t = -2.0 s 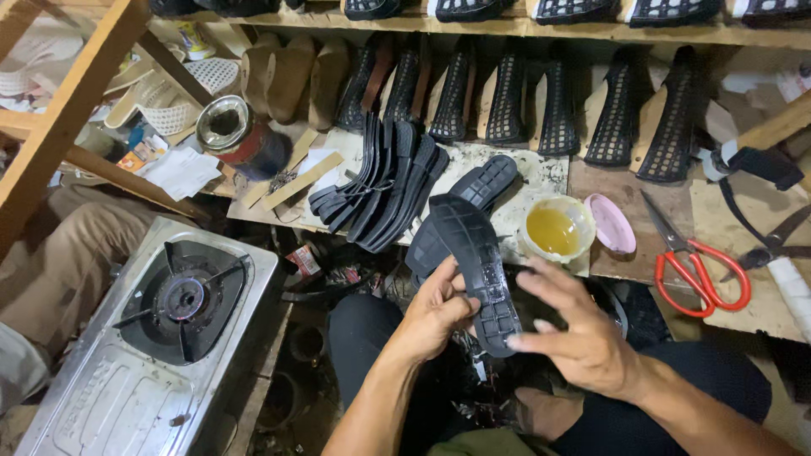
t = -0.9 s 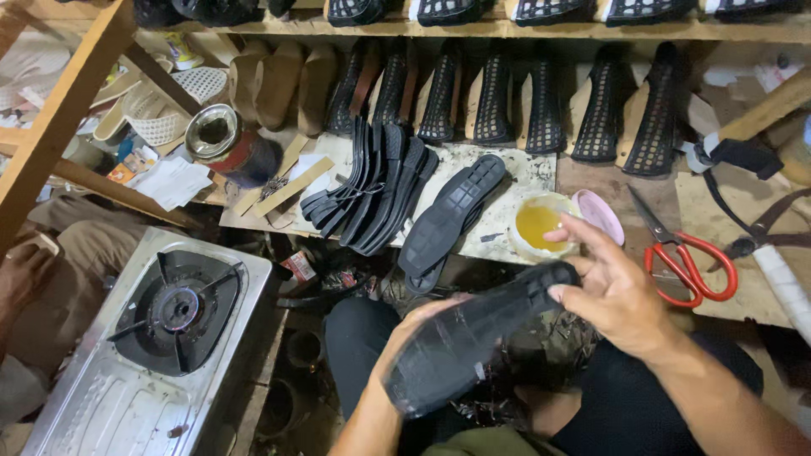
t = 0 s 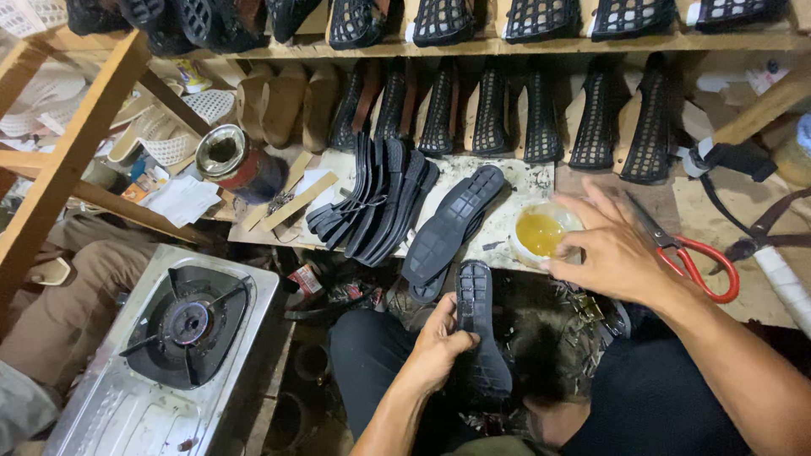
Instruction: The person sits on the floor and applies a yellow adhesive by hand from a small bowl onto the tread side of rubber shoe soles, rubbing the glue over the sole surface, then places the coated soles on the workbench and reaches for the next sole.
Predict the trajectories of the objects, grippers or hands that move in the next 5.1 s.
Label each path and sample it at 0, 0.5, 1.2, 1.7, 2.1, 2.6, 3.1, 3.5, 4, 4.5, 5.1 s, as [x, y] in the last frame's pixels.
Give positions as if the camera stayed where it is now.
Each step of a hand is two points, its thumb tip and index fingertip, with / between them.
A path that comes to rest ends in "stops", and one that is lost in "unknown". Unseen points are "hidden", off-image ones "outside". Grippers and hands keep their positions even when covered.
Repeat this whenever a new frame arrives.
black rubber shoe sole: [479, 329] [498, 337] [490, 320] [486, 325] [480, 320] [482, 325] [488, 326] [489, 318] [482, 312] [474, 301] [482, 300]
left hand: [475, 340]/[480, 301] [490, 341]/[500, 293] [483, 329]/[489, 287] [475, 354]/[490, 294] [465, 351]/[486, 293] [465, 340]/[484, 295] [468, 352]/[488, 295] [469, 345]/[486, 283] [461, 350]/[477, 275] [459, 345]/[471, 269] [467, 327]/[476, 257]
right hand: [549, 269]/[557, 253] [544, 312]/[510, 287] [536, 323]/[515, 300] [531, 327]/[509, 302] [532, 333]/[502, 332] [548, 306]/[522, 302] [535, 309]/[515, 299] [539, 337]/[504, 345] [550, 273]/[552, 251] [533, 333]/[499, 327] [537, 327]/[506, 326]

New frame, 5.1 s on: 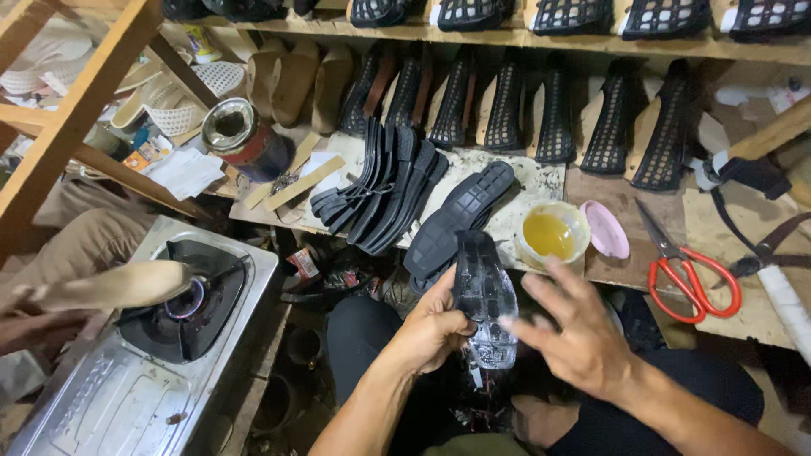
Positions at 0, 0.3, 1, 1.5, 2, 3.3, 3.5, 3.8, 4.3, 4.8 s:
black rubber shoe sole: [484, 299] [482, 297] [497, 356] [524, 298] outside outside stops
black rubber shoe sole: [459, 217] [459, 217] [459, 217] [459, 217] [459, 217] [459, 217] [459, 217] [455, 216] [449, 227] [427, 292]
left hand: [468, 326]/[482, 255] [466, 325]/[479, 252] [450, 390]/[503, 331] [391, 308]/[392, 254] [369, 283]/[366, 236] [370, 284]/[383, 280] [387, 292]/[397, 293] [395, 291]/[389, 268] [413, 282]/[386, 248] [398, 275]/[375, 239]
right hand: [539, 330]/[508, 328] [538, 345]/[502, 346] [565, 336]/[514, 270] [553, 316]/[503, 242] outside [394, 263]/[376, 225] [418, 282]/[403, 238] [430, 264]/[414, 220] [449, 228]/[414, 197] [435, 297]/[424, 225]

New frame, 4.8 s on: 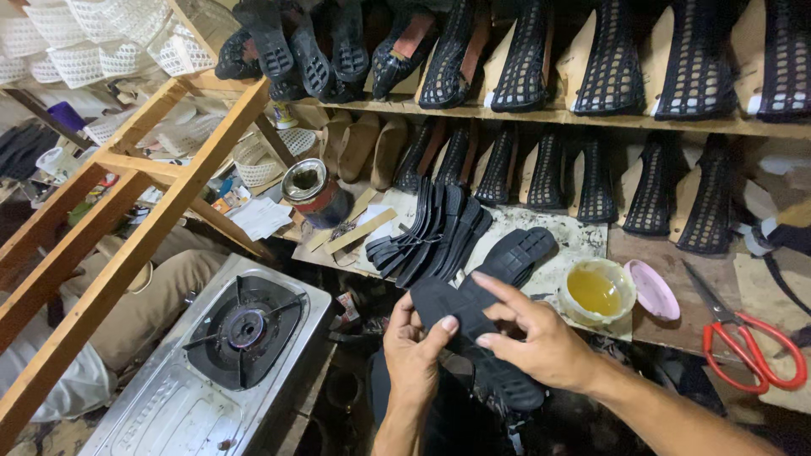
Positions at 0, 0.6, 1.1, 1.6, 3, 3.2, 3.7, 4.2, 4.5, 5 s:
black rubber shoe sole: [475, 339] [528, 379] [512, 350] [505, 390] [532, 389] [526, 378] [527, 388] [540, 414] [531, 412] [531, 411]
left hand: [449, 321]/[427, 286] [510, 373]/[497, 329] [491, 376]/[480, 343] [501, 385]/[514, 375] [521, 357]/[536, 341] [516, 346]/[531, 332] [518, 360]/[538, 340] [534, 403]/[559, 381] [525, 398]/[552, 375] [522, 394]/[548, 367]
right hand: [485, 344]/[476, 275] [523, 360]/[528, 304] [534, 365]/[540, 313] [581, 345]/[586, 299] [592, 389]/[565, 372] [575, 404]/[546, 396] [588, 381]/[546, 371] [600, 359]/[555, 341] [621, 351]/[573, 339] [596, 360]/[560, 345]

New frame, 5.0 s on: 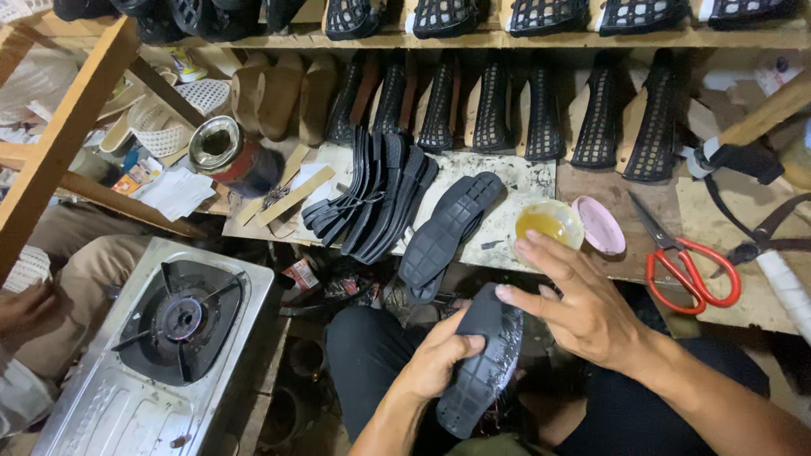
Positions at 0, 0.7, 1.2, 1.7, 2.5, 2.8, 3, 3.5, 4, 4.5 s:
black rubber shoe sole: [483, 358] [466, 324] [477, 320] [480, 329] [467, 316] [466, 313] [470, 319] [474, 314] [482, 313] [470, 292]
left hand: [473, 344]/[499, 313] [450, 297]/[461, 275] [473, 336]/[481, 302] [471, 345]/[486, 313] [456, 316]/[470, 289] [468, 344]/[468, 290] [468, 340]/[476, 296] [470, 349]/[478, 287] [471, 335]/[482, 281] [465, 323]/[477, 271]
right hand: [542, 301]/[505, 293] [506, 361]/[498, 315] [529, 275]/[538, 229] [542, 287]/[541, 281] [535, 296]/[528, 259] [533, 257]/[532, 209] [524, 265]/[526, 207] [538, 285]/[530, 276] [526, 319]/[498, 307] [520, 337]/[492, 343]

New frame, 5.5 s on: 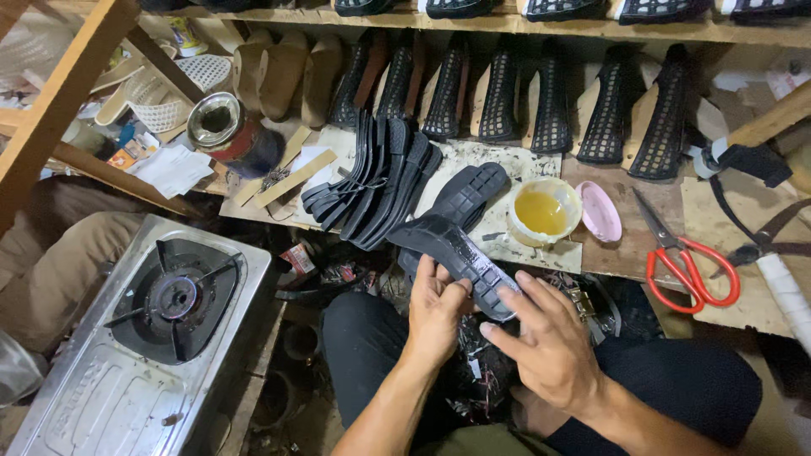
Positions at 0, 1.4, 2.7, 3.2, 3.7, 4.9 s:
black rubber shoe sole: [457, 261] [472, 318] [495, 334] [488, 331] [475, 323] [491, 326]
left hand: [466, 281]/[457, 244] [465, 336]/[475, 291] [485, 346]/[501, 290] [482, 346]/[495, 289] [468, 337]/[476, 289] [481, 341]/[493, 289]
right hand: [520, 331]/[493, 319] [536, 251]/[552, 231] [538, 297]/[504, 273] [529, 309]/[489, 302] [552, 287]/[516, 261] [532, 306]/[493, 293]

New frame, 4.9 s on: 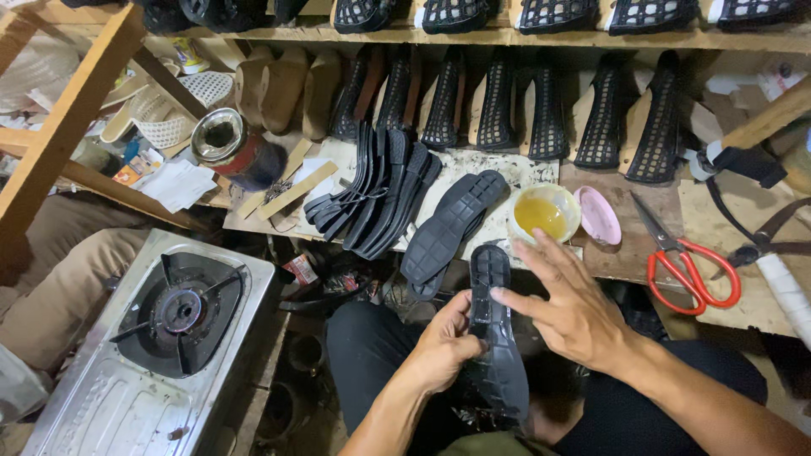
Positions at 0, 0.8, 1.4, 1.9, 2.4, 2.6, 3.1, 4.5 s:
black rubber shoe sole: [495, 332] [487, 322] [486, 315] [468, 305] [470, 312] [481, 309] [488, 311] [470, 295]
left hand: [485, 346]/[496, 294] [479, 349]/[487, 286] [475, 347]/[488, 286] [457, 341]/[468, 274] [457, 346]/[468, 280] [468, 341]/[479, 276] [472, 350]/[489, 280] [463, 323]/[466, 262]
right hand: [535, 310]/[496, 298] [533, 325]/[498, 303] [534, 339]/[492, 337] [541, 278]/[526, 258] [540, 254]/[561, 246] [543, 322]/[524, 298] [544, 332]/[505, 319] [542, 355]/[510, 360]

